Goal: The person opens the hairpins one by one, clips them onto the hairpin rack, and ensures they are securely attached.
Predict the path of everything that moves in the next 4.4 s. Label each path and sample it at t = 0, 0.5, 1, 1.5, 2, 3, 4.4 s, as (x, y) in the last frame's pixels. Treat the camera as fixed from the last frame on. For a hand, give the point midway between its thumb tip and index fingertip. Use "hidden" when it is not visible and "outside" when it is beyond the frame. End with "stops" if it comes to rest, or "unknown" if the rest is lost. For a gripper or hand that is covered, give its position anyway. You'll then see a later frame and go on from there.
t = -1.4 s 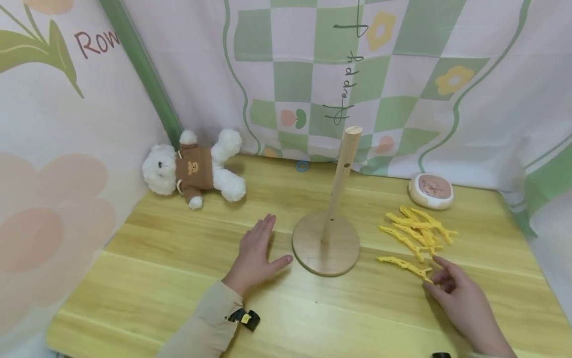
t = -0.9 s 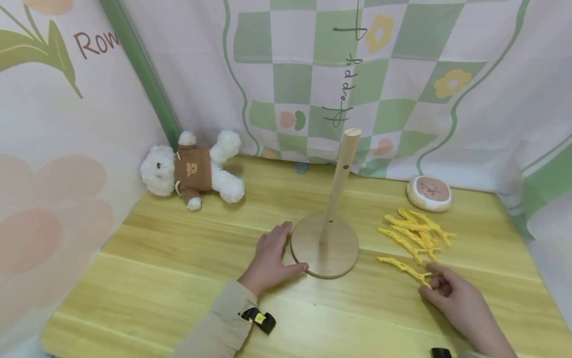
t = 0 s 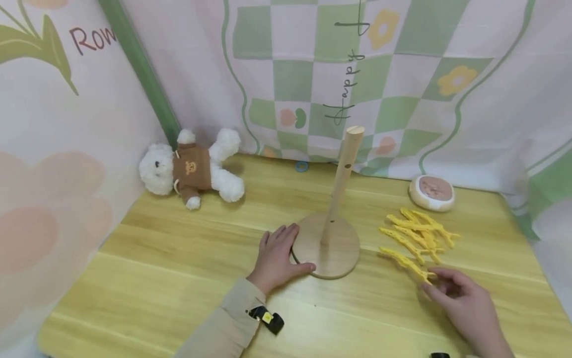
yellow hair clip: (406, 263) (396, 261) (389, 259) (382, 258) (371, 255) (356, 251) (350, 249)
right hand: (436, 278) (427, 278) (418, 276) (412, 274) (400, 270) (385, 265) (378, 263)

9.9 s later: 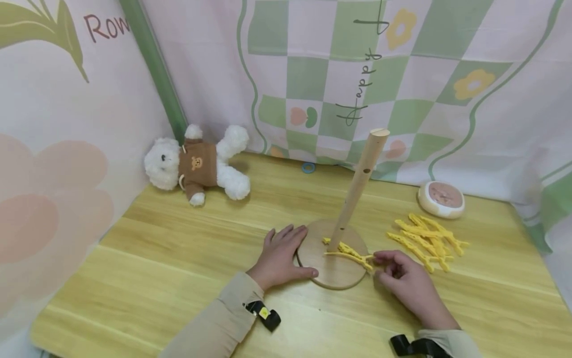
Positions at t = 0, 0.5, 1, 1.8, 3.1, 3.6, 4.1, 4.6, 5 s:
right hand: (386, 263) (384, 263) (384, 264) (384, 261) (382, 260) (379, 262) (378, 261) stops

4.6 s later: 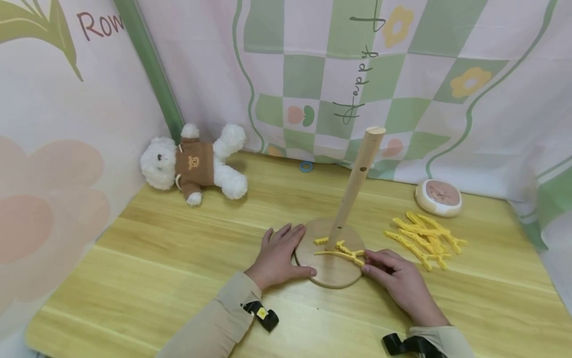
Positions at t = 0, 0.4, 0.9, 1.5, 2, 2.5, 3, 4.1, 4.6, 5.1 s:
yellow hair clip: (411, 246) (411, 246) (411, 246) (411, 246) (411, 246) (411, 246) (411, 246) (388, 249) (390, 249) (376, 249)
right hand: (374, 259) (371, 260) (371, 258) (369, 258) (369, 259) (375, 259) (400, 256) (416, 256) (418, 260) (409, 260)

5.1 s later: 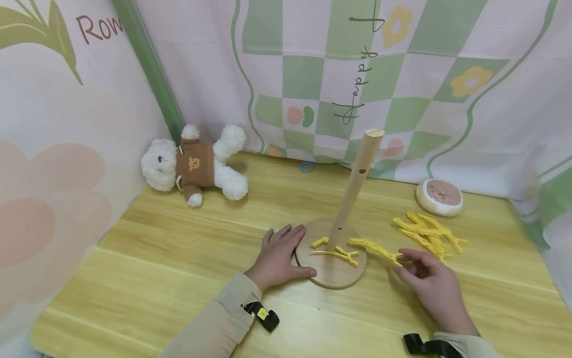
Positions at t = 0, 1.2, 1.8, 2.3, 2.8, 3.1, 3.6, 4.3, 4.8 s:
yellow hair clip: (376, 250) (359, 252) (355, 252) (356, 252) (356, 252) (356, 252) (356, 252) (356, 252) (351, 252)
right hand: (409, 260) (389, 266) (386, 262) stops

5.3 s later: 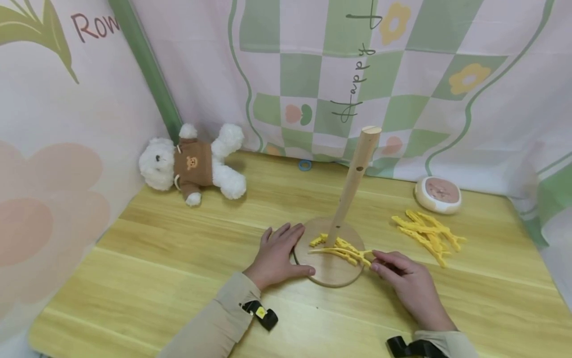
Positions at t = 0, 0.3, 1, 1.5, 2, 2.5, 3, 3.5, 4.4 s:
right hand: (383, 259) (383, 257) (383, 257) (382, 257) (380, 257) (380, 256) (378, 257) (374, 257) (370, 256)

